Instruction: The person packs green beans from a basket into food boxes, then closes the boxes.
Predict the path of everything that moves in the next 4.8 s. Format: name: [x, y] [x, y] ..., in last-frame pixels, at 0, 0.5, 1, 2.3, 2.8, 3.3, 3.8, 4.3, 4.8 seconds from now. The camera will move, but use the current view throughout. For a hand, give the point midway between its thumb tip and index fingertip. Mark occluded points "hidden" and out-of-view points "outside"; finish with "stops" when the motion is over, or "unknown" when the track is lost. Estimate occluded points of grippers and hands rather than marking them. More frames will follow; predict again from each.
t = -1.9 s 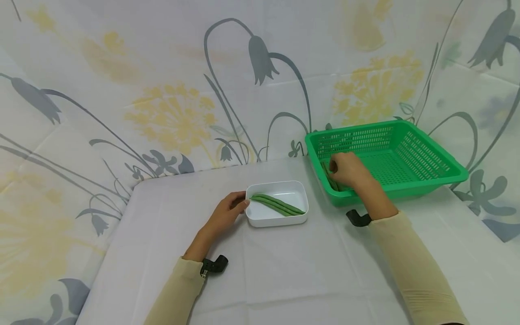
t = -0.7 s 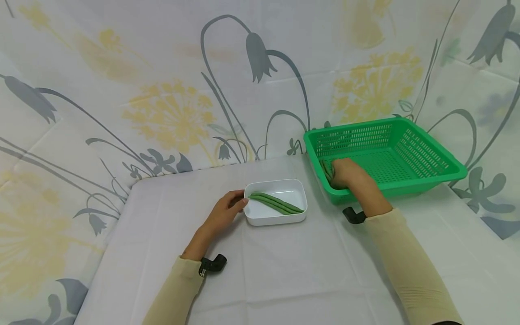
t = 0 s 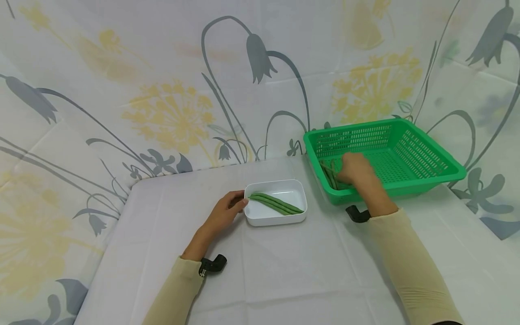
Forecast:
green bean: [334, 172] [335, 160] [327, 157] [279, 187] [273, 198] stops
right hand: [344, 174] [354, 172] [349, 168] [304, 193] [296, 202] [295, 204] [296, 200] [315, 175] [330, 163]

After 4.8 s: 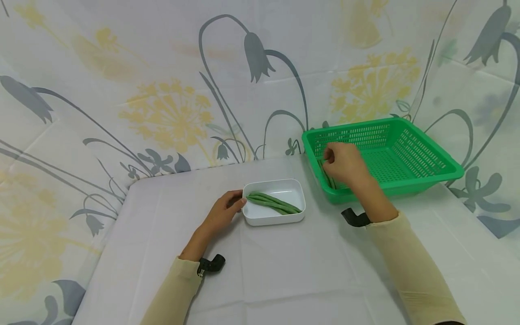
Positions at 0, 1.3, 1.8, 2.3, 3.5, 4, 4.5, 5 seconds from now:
green bean: [334, 179] hidden hidden [332, 174] [333, 161] [329, 155] [310, 161] [287, 175]
right hand: [328, 162] [335, 179] [334, 180] [335, 179] [345, 169] [339, 161] [322, 166] [303, 180]

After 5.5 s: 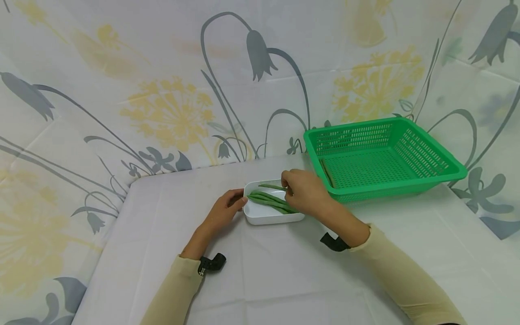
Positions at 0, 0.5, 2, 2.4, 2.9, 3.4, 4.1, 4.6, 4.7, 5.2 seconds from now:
green bean: [276, 188] [270, 196] stops
right hand: [290, 190] [281, 198] [300, 172] [318, 159] [329, 159] [330, 167] [334, 178] stops

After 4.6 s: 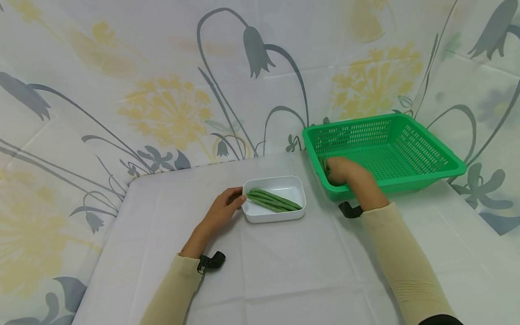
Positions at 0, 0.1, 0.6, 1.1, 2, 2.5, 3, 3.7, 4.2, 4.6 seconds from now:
green bean: [327, 169] [327, 169] [328, 169] [331, 163] [318, 153] [297, 160] [286, 172] [271, 190] [270, 195] [271, 197]
right hand: [333, 175] [333, 176] [334, 176] [338, 171] [330, 158] [317, 168] [307, 178] [291, 192] [284, 196] [285, 198]

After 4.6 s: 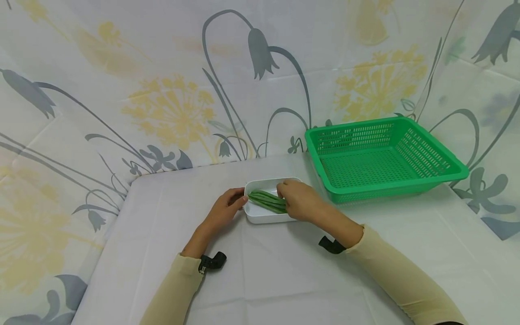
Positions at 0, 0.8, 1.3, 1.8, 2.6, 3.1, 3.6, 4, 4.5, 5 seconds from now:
right hand: [287, 199] [295, 191] [312, 169] [329, 159] [329, 170] [335, 178] [335, 179] [335, 178] [336, 180] [333, 176]

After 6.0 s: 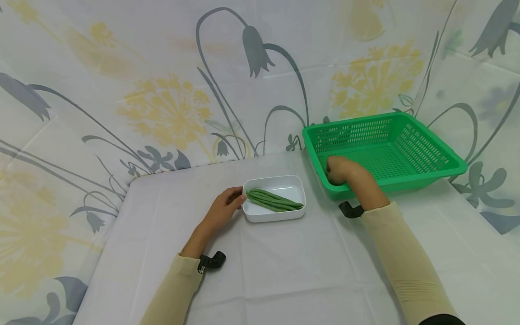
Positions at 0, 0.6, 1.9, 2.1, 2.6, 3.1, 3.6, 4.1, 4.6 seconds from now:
green bean: hidden hidden [316, 154] [306, 157] [291, 168] [277, 182] [273, 189] [271, 194] [271, 196]
right hand: [335, 175] [334, 173] [328, 161] [324, 164] [311, 174] [298, 185] [289, 191] [284, 194] [286, 196]

